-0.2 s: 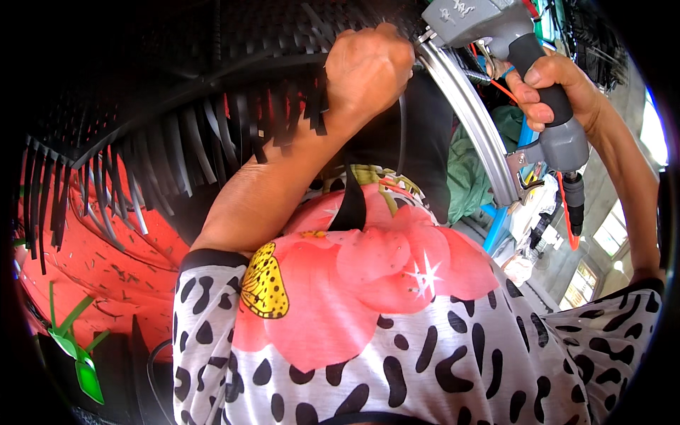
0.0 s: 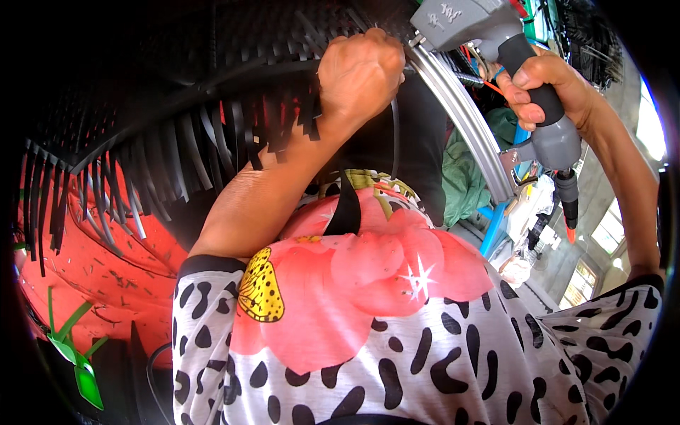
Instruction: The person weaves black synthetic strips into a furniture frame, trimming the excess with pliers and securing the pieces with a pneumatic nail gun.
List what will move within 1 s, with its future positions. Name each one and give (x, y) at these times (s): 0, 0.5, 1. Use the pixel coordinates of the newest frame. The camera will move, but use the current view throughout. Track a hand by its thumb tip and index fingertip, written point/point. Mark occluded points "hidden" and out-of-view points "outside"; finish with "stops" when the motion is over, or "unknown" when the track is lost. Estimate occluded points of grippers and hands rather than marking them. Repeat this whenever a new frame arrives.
gray pneumatic nail gun: (512, 66) (543, 110) (528, 118)
black woven furniture frame: (202, 66) (213, 47) outside
left hand: (398, 71)/(383, 53) (391, 69)/(376, 45) (343, 56)/(335, 36)
right hand: (519, 75)/(522, 88) (548, 113)/(541, 118) (522, 101)/(531, 109)

